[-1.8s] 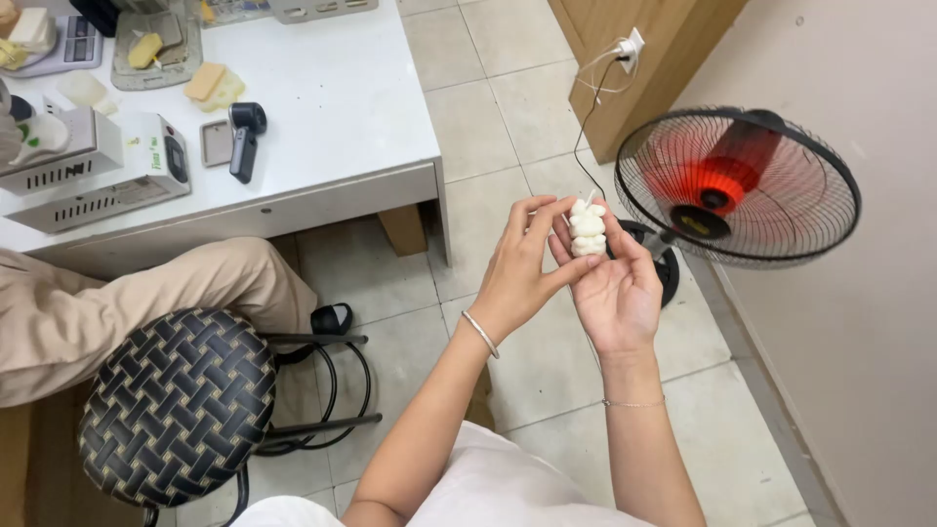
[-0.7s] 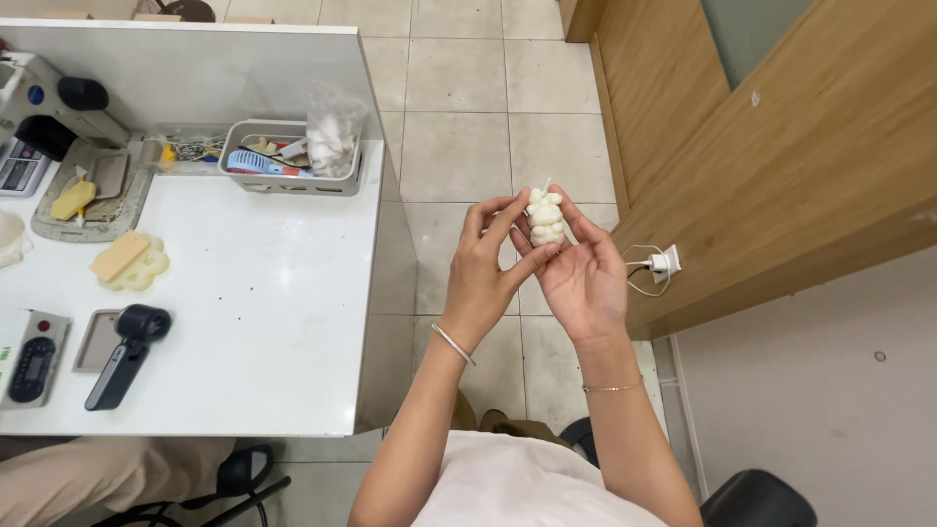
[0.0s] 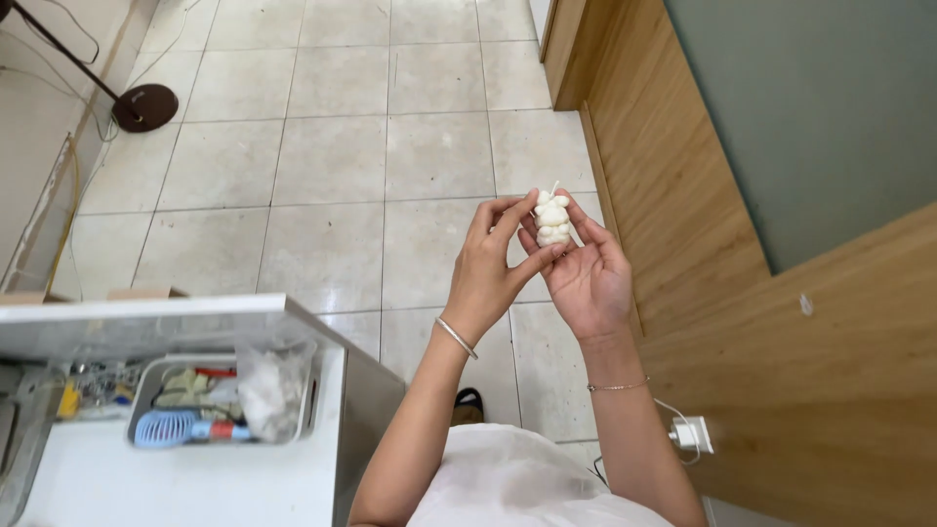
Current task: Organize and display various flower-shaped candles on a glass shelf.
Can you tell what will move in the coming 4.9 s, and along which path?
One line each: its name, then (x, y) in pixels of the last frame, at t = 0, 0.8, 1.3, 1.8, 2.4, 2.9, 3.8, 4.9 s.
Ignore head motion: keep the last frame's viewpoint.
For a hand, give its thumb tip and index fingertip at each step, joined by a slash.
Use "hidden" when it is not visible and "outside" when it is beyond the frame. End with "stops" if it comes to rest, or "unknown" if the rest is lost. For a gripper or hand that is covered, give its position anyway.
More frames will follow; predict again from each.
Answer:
white bunny-shaped candle: (552, 218) outside outside outside outside outside outside outside
left hand: (560, 250)/(535, 192) outside outside outside outside outside outside outside
right hand: (591, 219)/(559, 190) outside outside outside outside outside outside outside

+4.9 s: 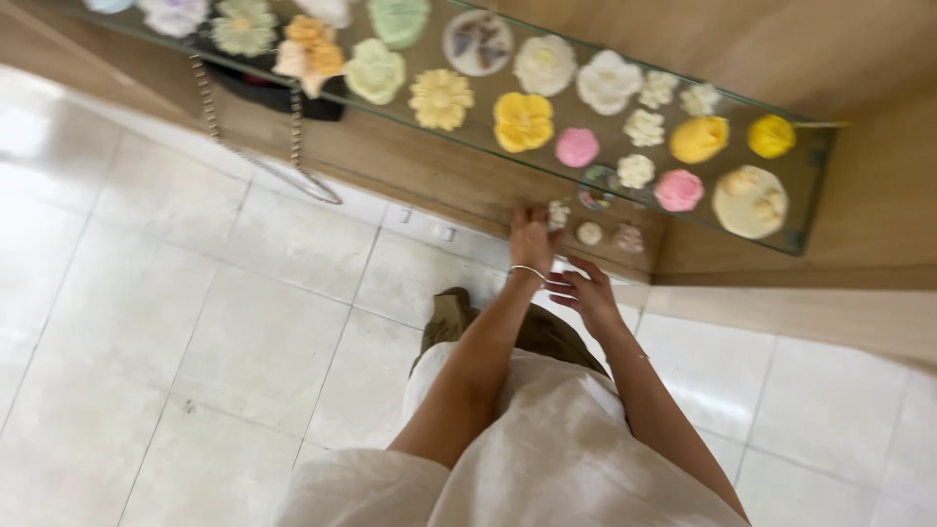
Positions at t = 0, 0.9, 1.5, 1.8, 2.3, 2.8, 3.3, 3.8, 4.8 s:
left hand: (562, 231)/(546, 211) (544, 267)/(533, 243) (546, 284)/(544, 271) (587, 328)/(587, 311) (787, 475)/(787, 453) outside outside outside outside
right hand: (570, 273)/(567, 258) (569, 253)/(565, 240) (624, 294)/(608, 277) (655, 350)/(646, 332) outside/(839, 511) outside outside outside outside

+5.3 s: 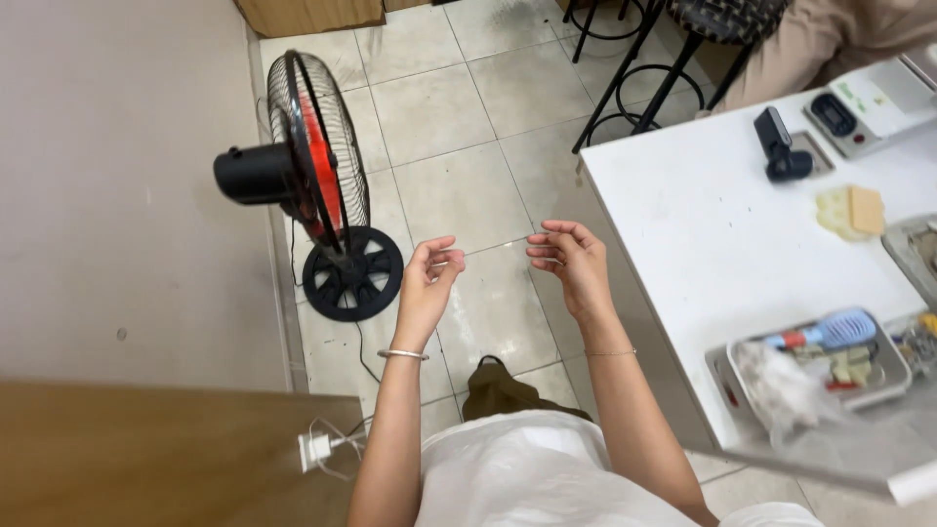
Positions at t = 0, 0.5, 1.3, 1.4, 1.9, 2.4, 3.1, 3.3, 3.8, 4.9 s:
left hand: (460, 260)/(454, 239) (493, 96)/(494, 85) outside outside outside outside outside outside outside outside
right hand: (556, 233)/(545, 226) (569, 81)/(561, 78) outside outside outside outside outside outside outside outside

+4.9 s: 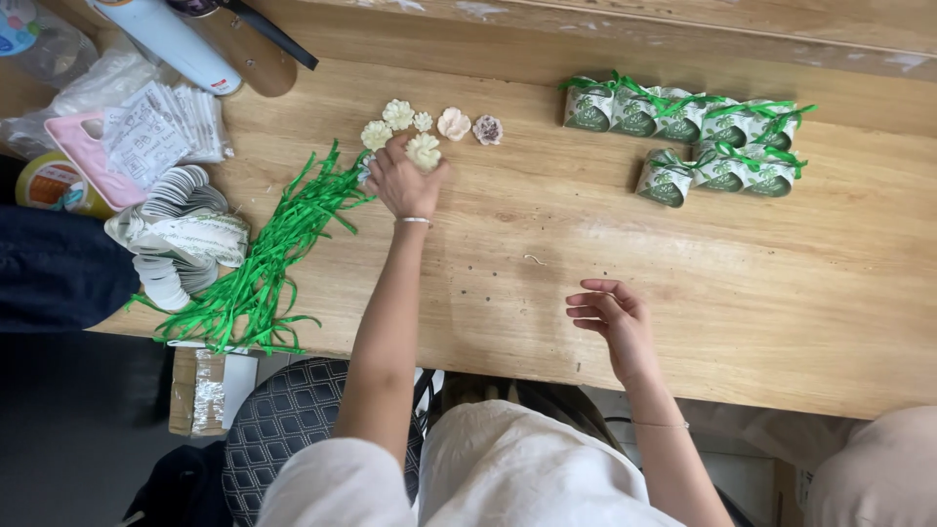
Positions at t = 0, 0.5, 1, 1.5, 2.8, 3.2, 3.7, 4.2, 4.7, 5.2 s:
cream daisy-shaped candle: (423, 151) (528, 229) (582, 297) (589, 308) (611, 255) (624, 231) (636, 246) (609, 256) (584, 258) (562, 262)
left hand: (444, 164)/(404, 140) (549, 246)/(507, 189) (582, 318)/(540, 222) (594, 326)/(540, 226) (596, 287)/(553, 204) (557, 246)/(560, 212) (616, 283)/(594, 211) (581, 266)/(574, 203) (549, 259)/(561, 222) (513, 254)/(549, 242)
right hand: (598, 293)/(586, 286) (570, 268)/(583, 209) (577, 311)/(580, 270) (587, 320)/(599, 283) (667, 246)/(624, 200) (665, 247)/(668, 197) (681, 268)/(693, 221) (692, 282)/(686, 253) (669, 290)/(649, 262) (615, 268)/(595, 226)

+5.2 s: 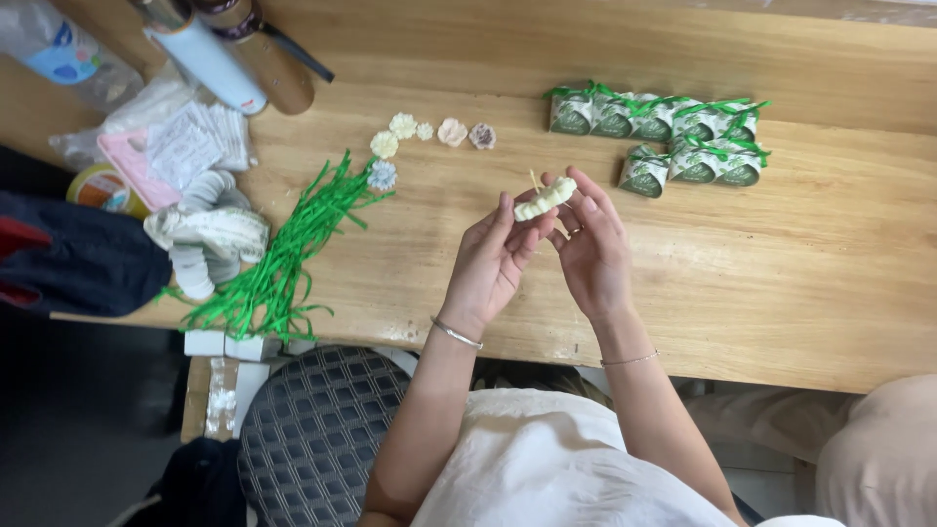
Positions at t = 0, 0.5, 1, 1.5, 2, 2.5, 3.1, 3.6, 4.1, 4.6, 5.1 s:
cream daisy-shaped candle: (545, 199) (562, 219) (462, 365) outside outside outside outside outside outside outside outside
left hand: (503, 200)/(535, 193) (524, 238)/(554, 224) (484, 404)/(428, 392) outside outside outside outside outside outside outside outside
right hand: (590, 201)/(572, 171) (588, 215)/(558, 199) (498, 307)/(451, 315) outside outside outside outside outside outside outside outside

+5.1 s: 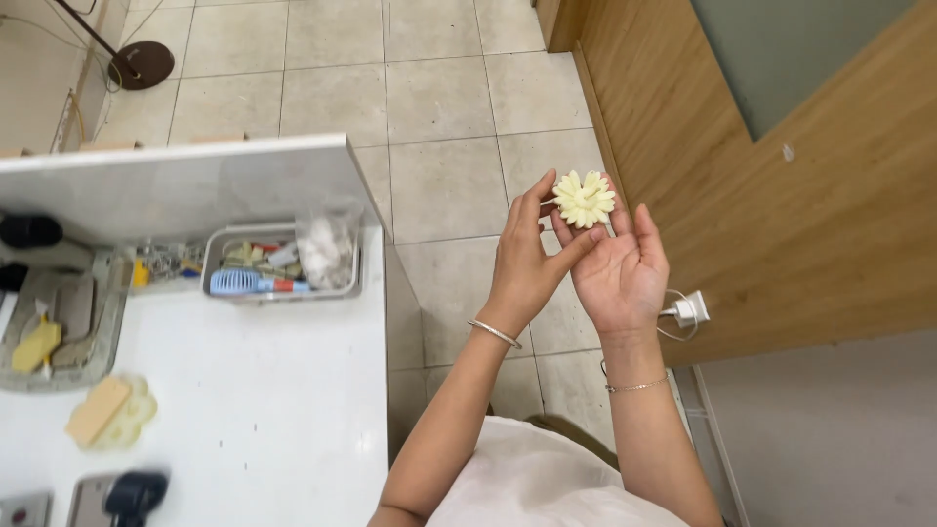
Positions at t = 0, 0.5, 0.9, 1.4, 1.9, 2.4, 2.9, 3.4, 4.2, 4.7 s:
cream daisy-shaped candle: (584, 199) outside outside outside outside outside outside outside outside outside
left hand: (598, 238)/(551, 172) (574, 11)/outside outside outside outside outside outside outside outside outside
right hand: (644, 207)/(603, 175) outside outside outside outside outside outside outside outside outside

